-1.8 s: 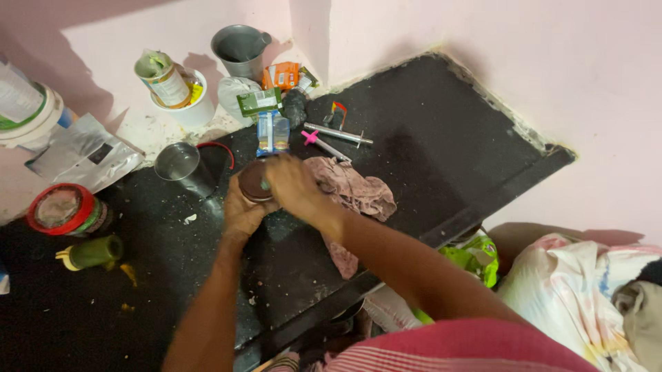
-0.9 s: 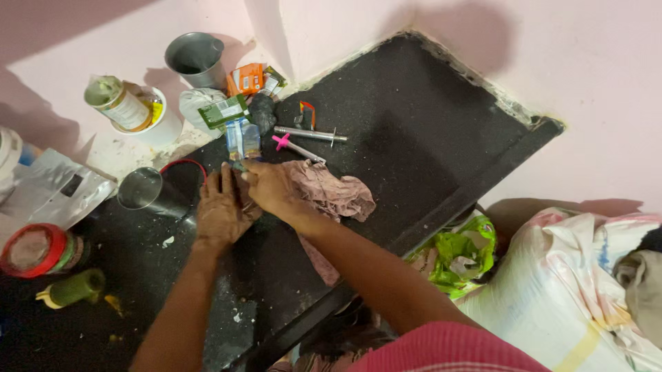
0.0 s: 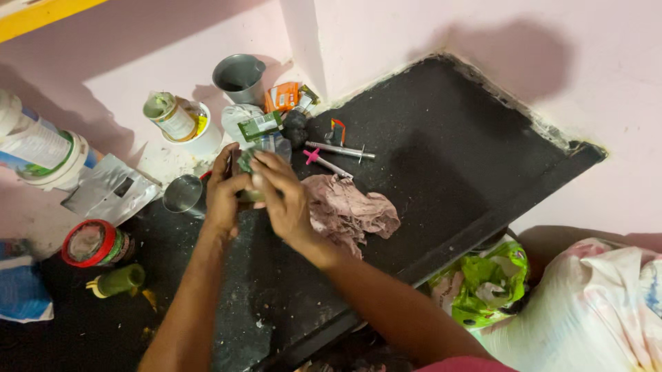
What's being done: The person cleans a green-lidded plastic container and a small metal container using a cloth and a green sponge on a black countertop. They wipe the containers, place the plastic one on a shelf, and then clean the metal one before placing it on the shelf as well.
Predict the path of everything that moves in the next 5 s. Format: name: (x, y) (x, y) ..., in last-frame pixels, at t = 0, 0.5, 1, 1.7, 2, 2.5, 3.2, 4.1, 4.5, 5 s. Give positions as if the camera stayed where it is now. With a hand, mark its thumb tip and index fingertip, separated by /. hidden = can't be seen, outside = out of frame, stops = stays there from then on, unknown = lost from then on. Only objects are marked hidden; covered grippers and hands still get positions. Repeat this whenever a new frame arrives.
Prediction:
small round container with brown lid: (246, 178) (256, 168) (261, 201) (256, 207) (260, 208) (263, 215) (272, 201) (278, 200) (280, 206) (267, 202)
green scouring sponge: (246, 160) (275, 198) (290, 190) (255, 204) (267, 202) (272, 198) (281, 193) (294, 184) (295, 176) (297, 167)
left hand: (247, 184)/(234, 145) (271, 180)/(236, 141) (285, 210)/(247, 176) (283, 227)/(250, 187) (284, 224)/(252, 189) (284, 229)/(245, 187) (281, 225)/(260, 196) (295, 215)/(269, 189) (298, 229)/(264, 184) (292, 214)/(246, 188)
right hand: (259, 177)/(254, 160) (277, 180)/(271, 187) (296, 187)/(295, 186) (263, 220)/(260, 211) (265, 197)/(262, 193) (272, 215)/(255, 208) (295, 197)/(289, 193) (295, 195)/(298, 191) (287, 186)/(283, 188) (288, 187)/(277, 196)

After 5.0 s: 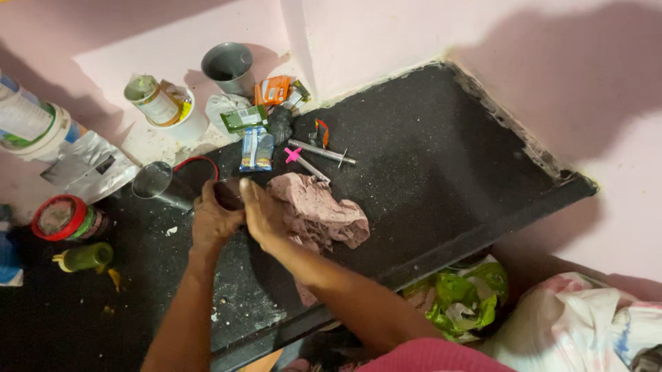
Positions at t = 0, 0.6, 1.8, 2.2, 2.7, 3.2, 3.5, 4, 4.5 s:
small round container with brown lid: (230, 196) (234, 192) (213, 203) (204, 189) (153, 162) (124, 171) (107, 177) (47, 121) outside
green scouring sponge: (265, 163) (269, 152) (369, 130) stops
pink cloth: (316, 215) (316, 215) (235, 204) (232, 197) (168, 185) (57, 175) (104, 219) (10, 180) outside
left hand: (253, 211)/(210, 179) (253, 219)/(213, 169) (240, 202)/(204, 178) (233, 186)/(177, 162) (189, 157)/(161, 123) (83, 143)/(94, 111) (61, 143)/(81, 125) (30, 79)/(58, 50) outside
right hand: (247, 184)/(241, 191) (270, 158)/(276, 145) (232, 202)/(217, 179) (219, 176)/(210, 161) (176, 174)/(139, 128) (78, 193)/(28, 133) (72, 221)/outside outside outside

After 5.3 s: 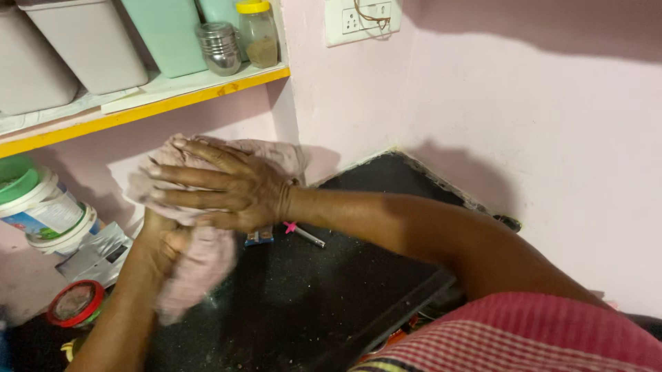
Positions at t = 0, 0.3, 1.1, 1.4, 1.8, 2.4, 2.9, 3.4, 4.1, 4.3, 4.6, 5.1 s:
small round container with brown lid: (168, 157) (169, 160) (188, 154) (177, 155) (161, 156) (181, 174) (196, 188) (219, 196) (279, 157) (264, 172) (245, 184) (206, 178)
pink cloth: (197, 227) (188, 194) (185, 196) (178, 196) (167, 206) (196, 184) (227, 207) (265, 186) (207, 190) (237, 165) (227, 184) (199, 196)
left hand: (167, 140)/(174, 124) (180, 146)/(148, 119) (172, 161)/(178, 141) (170, 156)/(204, 146) (165, 171)/(160, 142) (150, 182)/(188, 160) (155, 177)/(192, 165) (186, 174)/(220, 164) (184, 177)/(189, 165) (219, 167)/(219, 147) (200, 164)/(224, 154) (177, 162)/(210, 147)
right hand: (187, 215)/(154, 183) (202, 132)/(187, 111) (195, 132)/(193, 113) (185, 218)/(159, 169) (152, 179)/(161, 115) (166, 213)/(168, 155) (231, 154)/(249, 122) (259, 119)/(247, 102) (260, 153)/(270, 118) (229, 178)/(235, 152) (217, 191)/(230, 148) (190, 224)/(191, 150)

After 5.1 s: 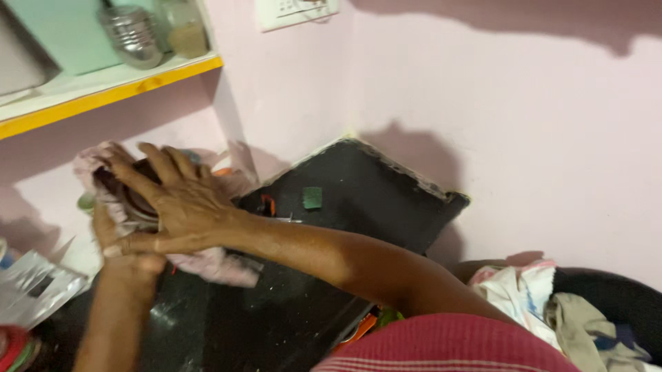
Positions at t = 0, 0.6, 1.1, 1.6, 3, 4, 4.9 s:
small round container with brown lid: (134, 191) (156, 184) (166, 180) (178, 152) hidden (158, 183) (170, 193)
pink cloth: (129, 212) (130, 176) (143, 168) (133, 155) (149, 190) (124, 174) (177, 247)
left hand: (92, 178)/(134, 154) (104, 191)/(137, 165) (132, 177)/(155, 162) (136, 163)/(109, 139) (166, 197)/(134, 181) (112, 184)/(133, 163) (128, 160)/(184, 161)
right hand: (123, 245)/(110, 161) (119, 228)/(155, 142) (127, 214)/(176, 143) (148, 156)/(181, 126) (165, 170)/(179, 165) (126, 193)/(149, 142) (156, 232)/(128, 181)

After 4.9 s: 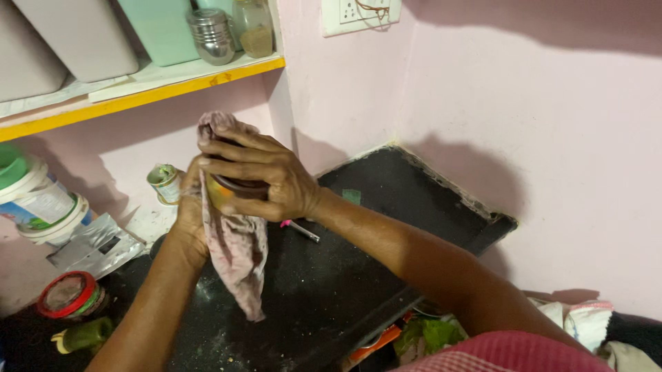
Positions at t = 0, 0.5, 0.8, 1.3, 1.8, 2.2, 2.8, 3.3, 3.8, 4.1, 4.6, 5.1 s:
small round container with brown lid: (236, 178) (229, 161) (222, 180) (234, 186) (239, 155) (258, 173) (240, 172) (234, 149) (219, 153) (195, 110) (163, 62) (169, 59)
pink cloth: (233, 227) (225, 196) (221, 221) (212, 186) (193, 155) (207, 146) (189, 146) (219, 169) (288, 266) (268, 246) stops
left hand: (205, 144)/(250, 151) (197, 143)/(229, 137) (170, 144)/(210, 134) (206, 149)/(217, 142) (197, 148)/(208, 137) (226, 167)/(201, 136) (205, 155)/(191, 132) (195, 163)/(228, 151) (288, 237)/(289, 237) (202, 143)/(159, 84) (185, 87)/(132, 41) (181, 76)/(155, 54)
right hand: (221, 210)/(206, 162) (208, 182)/(209, 124) (215, 217)/(188, 158) (215, 198)/(221, 142) (246, 143)/(247, 111) (271, 136)/(241, 141) (238, 163)/(242, 124) (239, 130)/(246, 108) (210, 143)/(231, 127) (176, 108)/(201, 85) (164, 65)/(173, 45) (179, 70)/(182, 31)

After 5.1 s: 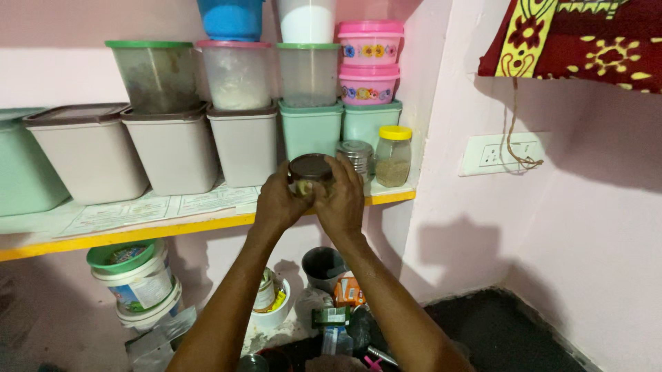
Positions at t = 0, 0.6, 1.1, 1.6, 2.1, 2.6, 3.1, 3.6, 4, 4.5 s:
small round container with brown lid: (309, 176) (311, 177) (311, 176) (296, 179) (284, 174) (335, 252) (339, 351) (342, 356) (335, 360) (327, 348)
pink cloth: (333, 365) (333, 365) (333, 365) (333, 365) (333, 365) (333, 365) outside outside outside outside
left hand: (315, 192)/(296, 168) (310, 194)/(288, 162) (308, 196)/(284, 160) (302, 193)/(268, 154) (305, 180)/(241, 147) (360, 277)/(311, 231) outside/(323, 319) outside/(332, 319) outside/(327, 322) (348, 371)/(318, 314)
right hand: (316, 187)/(329, 156) (316, 190)/(336, 162) (314, 191)/(331, 165) (312, 198)/(318, 170) (311, 205)/(313, 167) (368, 300)/(368, 288) outside (358, 328)/(356, 323) (355, 338)/(347, 334) (354, 340)/(345, 330)

